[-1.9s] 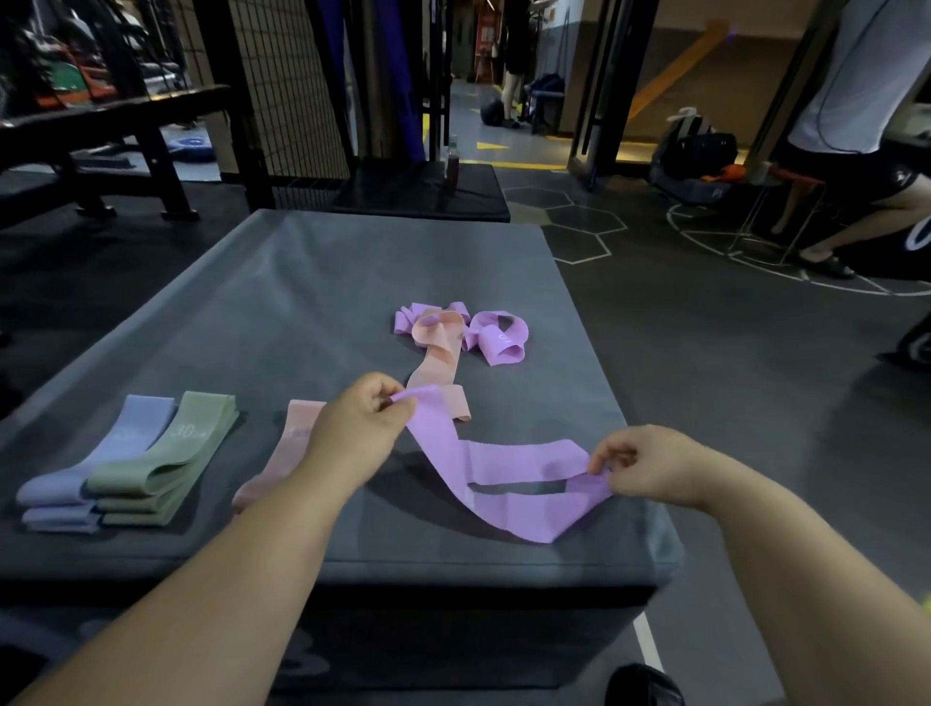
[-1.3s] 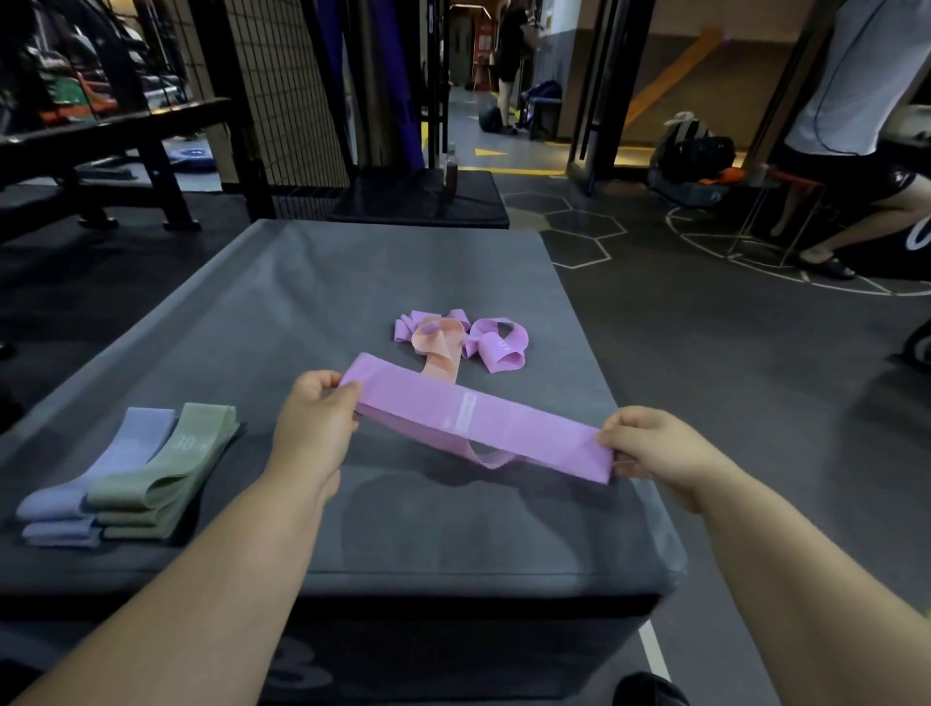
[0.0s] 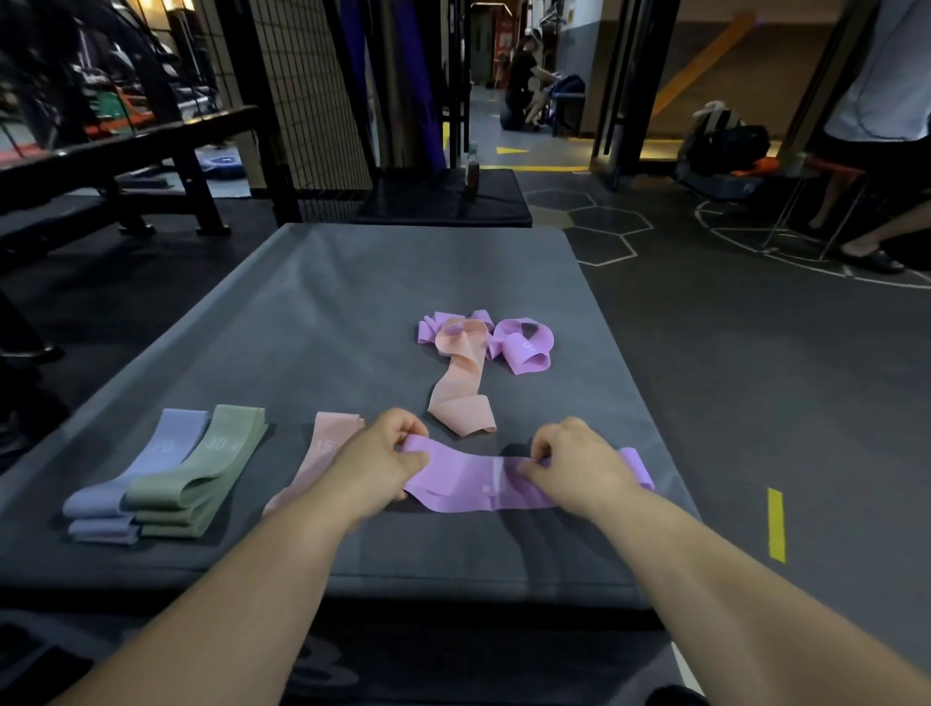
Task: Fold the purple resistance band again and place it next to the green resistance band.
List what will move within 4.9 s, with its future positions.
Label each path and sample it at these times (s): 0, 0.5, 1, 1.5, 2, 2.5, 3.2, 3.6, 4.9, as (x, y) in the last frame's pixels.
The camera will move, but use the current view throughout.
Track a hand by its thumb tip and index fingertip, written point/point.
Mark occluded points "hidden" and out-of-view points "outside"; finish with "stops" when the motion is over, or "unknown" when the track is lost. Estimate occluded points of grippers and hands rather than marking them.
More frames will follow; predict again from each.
purple resistance band: (509, 482) (517, 469) (543, 464) (525, 452) (519, 477) (519, 477) (530, 494) (527, 499) (536, 499)
left hand: (421, 451)/(425, 440) (454, 463)/(448, 452) (470, 493)/(444, 498) (449, 436)/(420, 460) (434, 470)/(434, 476) (427, 469)/(417, 475) (441, 473)/(419, 481) (437, 476)/(415, 478) (484, 512)/(477, 457)
right hand: (522, 459)/(534, 465) (583, 429)/(574, 415) (624, 410)/(624, 388) (635, 408)/(631, 390) (621, 443)/(622, 427) (626, 460)/(622, 435) (657, 468)/(651, 471) (649, 466)/(643, 453) (558, 498)/(560, 447)

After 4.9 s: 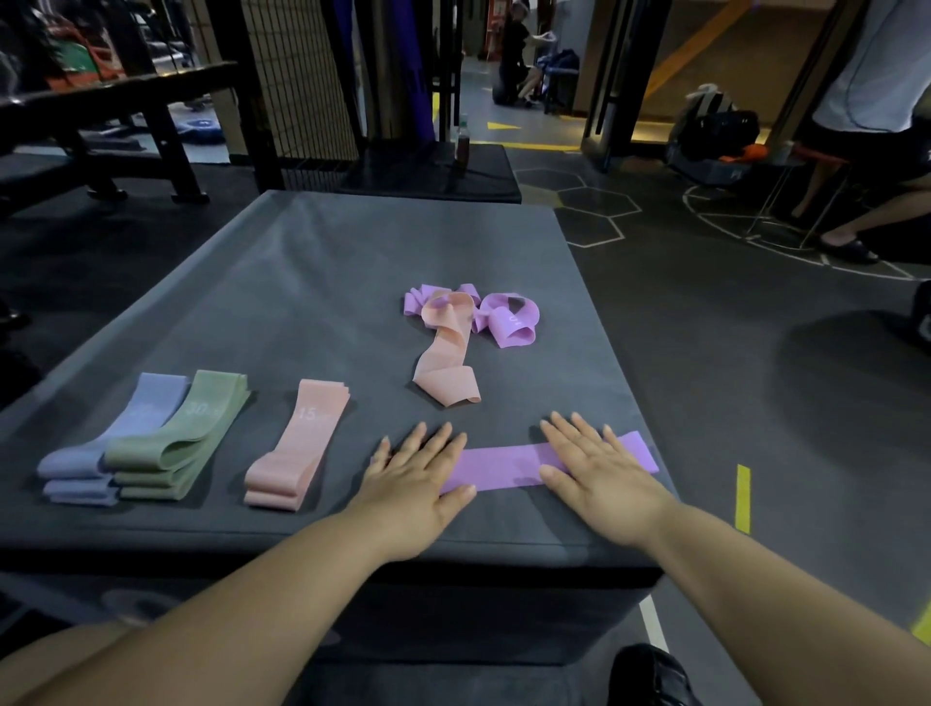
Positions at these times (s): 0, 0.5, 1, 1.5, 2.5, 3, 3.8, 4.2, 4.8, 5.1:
purple resistance band: (518, 466) (508, 466) (506, 466) (504, 419) (505, 452) (494, 449) (537, 442) (542, 449) stops
left hand: (467, 478)/(461, 426) (423, 446)/(437, 433) (385, 464)/(389, 461) (371, 427)/(383, 422) (460, 442)/(459, 365) (487, 463)/(486, 394) (484, 468)/(477, 396) (488, 471)/(489, 417) (496, 469)/(497, 436) (496, 469)/(498, 430)
right hand: (539, 464)/(542, 417) (627, 442)/(593, 417) (638, 445)/(612, 432) (635, 407)/(626, 407) (518, 423)/(517, 454) (505, 436)/(507, 451) (588, 421)/(595, 437) (603, 435)/(607, 451) (614, 444)/(622, 454) (615, 441)/(633, 456)

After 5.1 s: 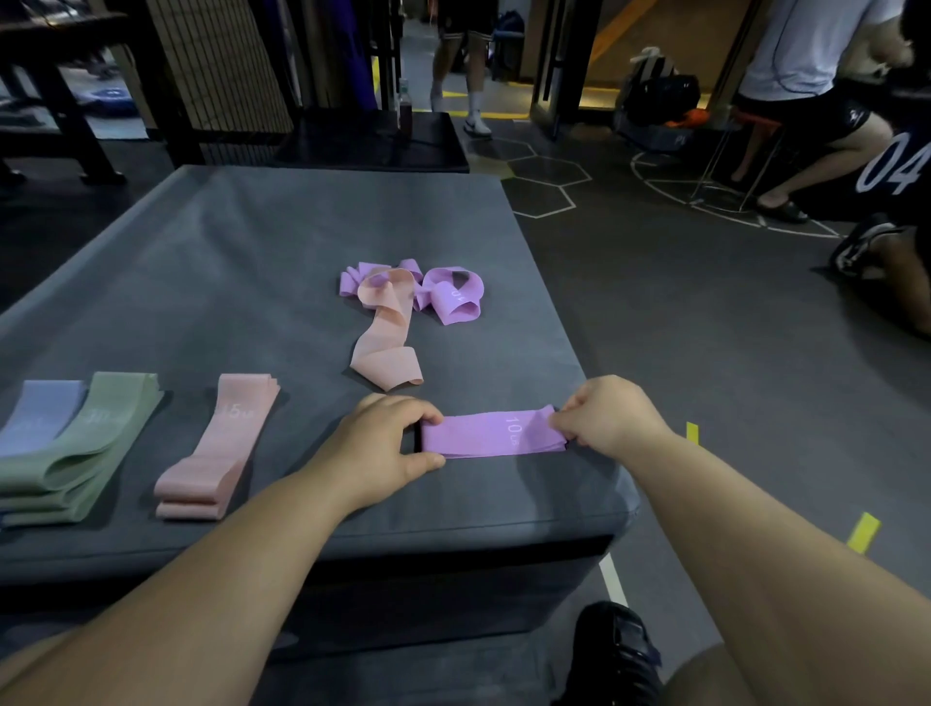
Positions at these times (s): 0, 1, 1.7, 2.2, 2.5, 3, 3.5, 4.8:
left hand: (441, 453)/(441, 413) (454, 446)/(441, 419) (486, 471)/(484, 412) (478, 453)/(476, 400) (433, 429)/(458, 389) (444, 432)/(462, 380) (447, 432)/(465, 388) (424, 425)/(426, 409)
right hand: (562, 414)/(580, 427) (559, 431)/(563, 433) (503, 442)/(504, 393) (508, 446)/(518, 394) (548, 411)/(545, 367) (548, 420)/(575, 434) (555, 424)/(584, 445) (543, 409)/(550, 402)

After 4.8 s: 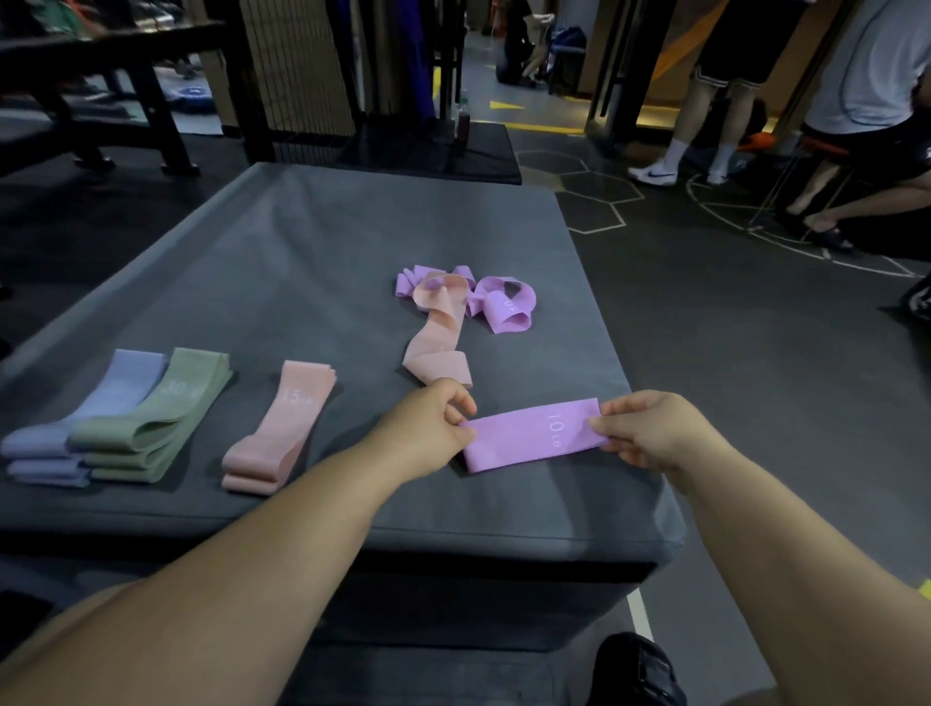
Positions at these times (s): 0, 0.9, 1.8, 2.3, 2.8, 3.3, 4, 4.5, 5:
purple resistance band: (532, 434) (230, 402) (203, 423) (209, 424) (189, 418) (202, 425) (213, 423) (218, 415) (218, 415)
left hand: (468, 429)/(472, 413) (182, 451)/(124, 449) (172, 460)/(110, 459) (184, 457)/(120, 458) (142, 436)/(111, 454) (204, 441)/(191, 458) (206, 445)/(206, 476) (222, 394)/(216, 372) (416, 391)/(411, 357)
right hand: (588, 425)/(596, 419) (290, 342)/(284, 339) (255, 360)/(248, 365) (265, 362)/(256, 365) (243, 366)/(232, 357) (202, 409)/(227, 361) (227, 400)/(228, 359) (292, 352)/(290, 333) (432, 391)/(438, 393)

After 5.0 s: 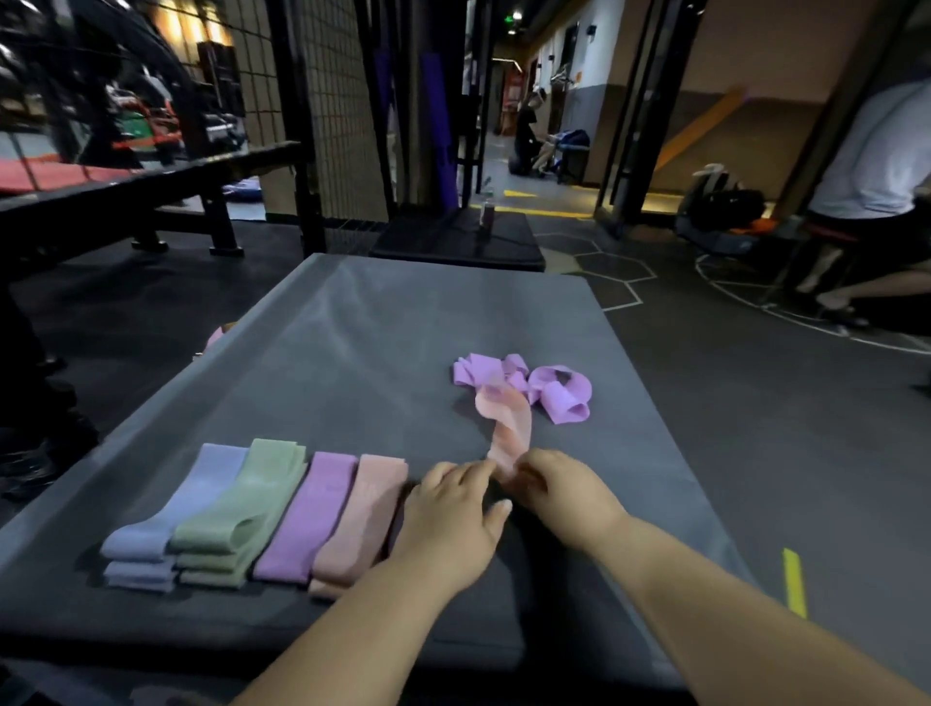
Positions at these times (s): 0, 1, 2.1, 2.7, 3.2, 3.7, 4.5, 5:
peach resistance band: (508, 434) (596, 529) (577, 544) (572, 539) (557, 563) (573, 559) (607, 532) (626, 520)
left hand: (507, 492)/(495, 454) (559, 552)/(553, 538) (557, 553)/(557, 539) (546, 525)/(543, 532) (562, 536)/(568, 543) (561, 531)/(563, 539) (528, 536)/(542, 514) (565, 569)/(563, 516)
right hand: (514, 489)/(520, 491) (634, 525)/(627, 528) (653, 528)/(643, 514) (620, 569)/(620, 520) (573, 562)/(563, 543) (591, 536)/(624, 539) (684, 490)/(672, 496) (693, 465)/(697, 490)

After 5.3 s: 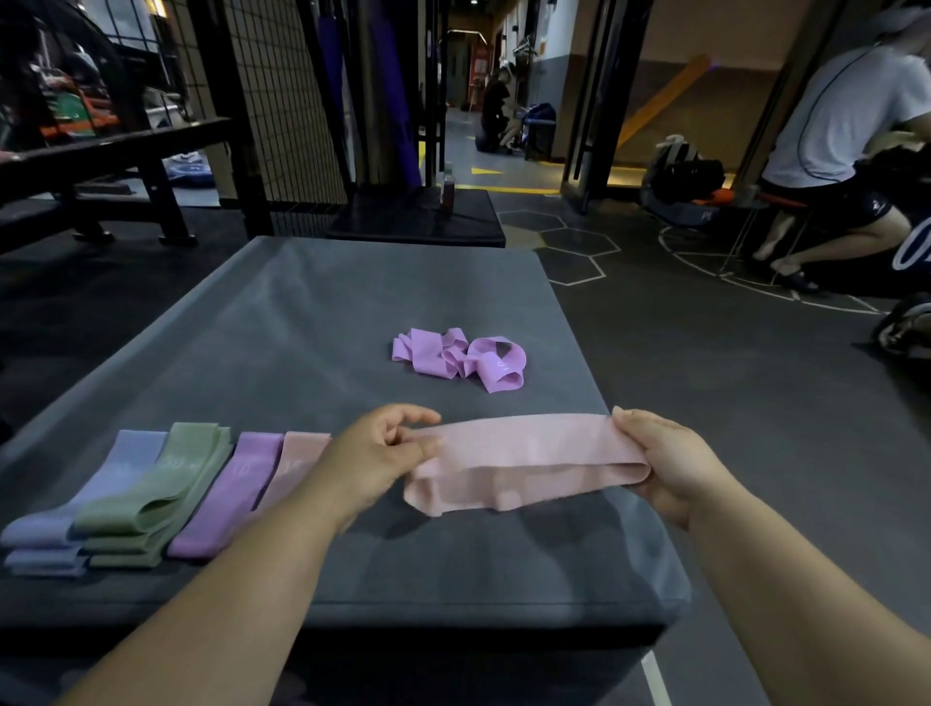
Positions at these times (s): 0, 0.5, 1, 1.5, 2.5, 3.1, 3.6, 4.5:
peach resistance band: (524, 460) (507, 475) (510, 501) (509, 517) (507, 513) (507, 468) (504, 460) (507, 467)
left hand: (445, 445)/(441, 418) (412, 419)/(409, 405) (432, 458)/(431, 450) (420, 499)/(423, 478) (426, 475)/(428, 457) (390, 442)/(389, 455) (396, 446)/(397, 460) (377, 433)/(389, 429)
right hand: (608, 414)/(604, 427) (596, 435)/(591, 449) (600, 455)/(605, 475) (622, 475)/(611, 466) (595, 470)/(604, 463) (631, 447)/(626, 461) (630, 451)/(624, 459) (625, 440)/(613, 449)

